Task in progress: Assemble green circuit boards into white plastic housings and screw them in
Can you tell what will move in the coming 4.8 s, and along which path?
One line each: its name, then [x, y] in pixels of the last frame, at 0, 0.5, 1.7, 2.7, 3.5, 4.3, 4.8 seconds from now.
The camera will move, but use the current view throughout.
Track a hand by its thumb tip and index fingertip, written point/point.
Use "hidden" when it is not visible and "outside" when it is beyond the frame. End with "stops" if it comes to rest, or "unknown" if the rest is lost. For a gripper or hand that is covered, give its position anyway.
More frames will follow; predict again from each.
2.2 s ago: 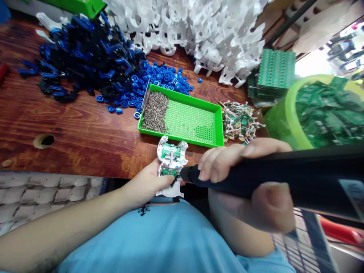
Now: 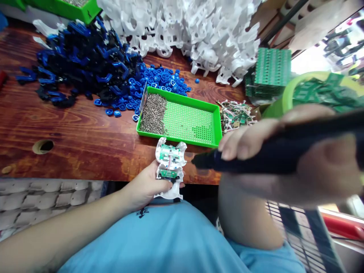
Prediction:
black electric screwdriver: [290, 148] hidden [286, 67] [297, 99] [252, 110] [289, 80] [280, 66]

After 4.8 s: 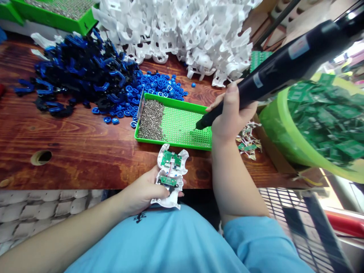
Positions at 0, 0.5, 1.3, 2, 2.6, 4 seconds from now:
black electric screwdriver: [270, 74] [269, 76] hidden hidden [308, 145] hidden
left hand: [170, 198]/[179, 170] [172, 197]/[179, 171] [172, 200]/[178, 169] [170, 199]/[180, 163] [168, 200]/[180, 168] [173, 199]/[178, 167]

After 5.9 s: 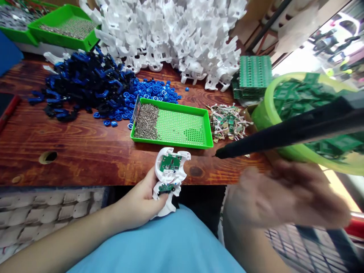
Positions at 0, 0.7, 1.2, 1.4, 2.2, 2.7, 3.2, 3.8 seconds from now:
white housing with two circuit boards: [169, 180] [174, 184] [173, 184] [175, 185] [175, 184] [177, 184] [190, 190] [255, 225]
left hand: [176, 190]/[172, 158] [180, 200]/[180, 168] [179, 203]/[182, 167] [177, 205]/[186, 172] [168, 205]/[185, 177] [169, 205]/[186, 178] [193, 213]/[195, 178] [236, 219]/[274, 214]
right hand: [239, 167]/[304, 175] [187, 202]/[180, 192] [188, 204]/[179, 196] [190, 203]/[181, 197] [193, 197]/[183, 189] [192, 190]/[184, 189] [195, 210]/[199, 176] [241, 235]/[268, 214]

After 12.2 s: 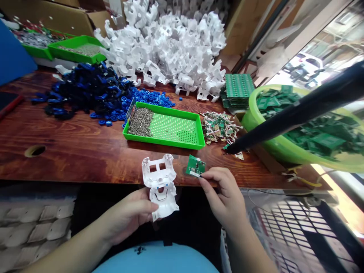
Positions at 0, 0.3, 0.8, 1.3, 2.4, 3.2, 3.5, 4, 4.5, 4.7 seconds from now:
white plastic housing: [161, 187] [159, 188] [159, 196] [161, 201] [158, 212] [157, 218] [157, 218] [156, 220] [135, 210] [118, 212]
green circuit board: [196, 167] [157, 169] [159, 175] [161, 181] [161, 193] [159, 198] [160, 199] [159, 202] [141, 184] [122, 184]
left hand: [162, 205]/[171, 192] [163, 197]/[170, 192] [160, 217]/[172, 195] [159, 224]/[165, 184] [160, 199]/[164, 186] [158, 198]/[163, 188] [158, 200]/[160, 187] [156, 202]/[158, 191] [141, 207]/[145, 191] [125, 203]/[127, 188]
right hand: [203, 179]/[202, 176] [165, 177]/[164, 175] [166, 182]/[168, 183] [169, 190]/[172, 191] [168, 208]/[167, 206] [180, 207]/[182, 203] [169, 206]/[169, 192] [167, 206]/[172, 201] [188, 175]/[186, 172] [136, 154]/[135, 155]

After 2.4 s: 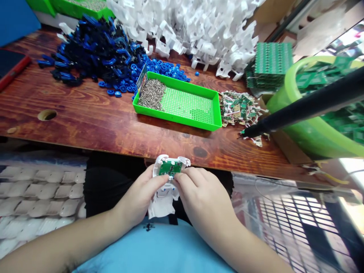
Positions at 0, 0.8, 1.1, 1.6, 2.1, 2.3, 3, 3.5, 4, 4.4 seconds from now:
white plastic housing: [167, 186] [165, 191] [166, 191] [165, 192] [145, 180] [128, 180] [86, 181] [86, 171] [120, 168] [132, 170]
green circuit board: [170, 169] [168, 173] [170, 173] [169, 176] [152, 155] [132, 154] [83, 155] [80, 147] [118, 146] [128, 147]
small blue plastic ring: hidden hidden hidden hidden hidden hidden hidden [149, 145] [158, 136] [158, 135]
left hand: [170, 174]/[174, 162] [168, 173]/[172, 164] [168, 174]/[170, 163] [166, 176]/[168, 167] [152, 176]/[155, 164] [136, 171]/[137, 159] [82, 183]/[95, 162] [87, 170]/[88, 152] [122, 174]/[123, 154] [140, 181]/[131, 148]
right hand: [177, 183]/[175, 182] [191, 183]/[194, 179] [179, 181]/[179, 169] [177, 180]/[182, 177] [201, 154]/[199, 149] [147, 124]/[146, 127] [111, 88]/[116, 94] [148, 140]/[151, 143] [163, 135]/[161, 136] [163, 135]/[162, 138]

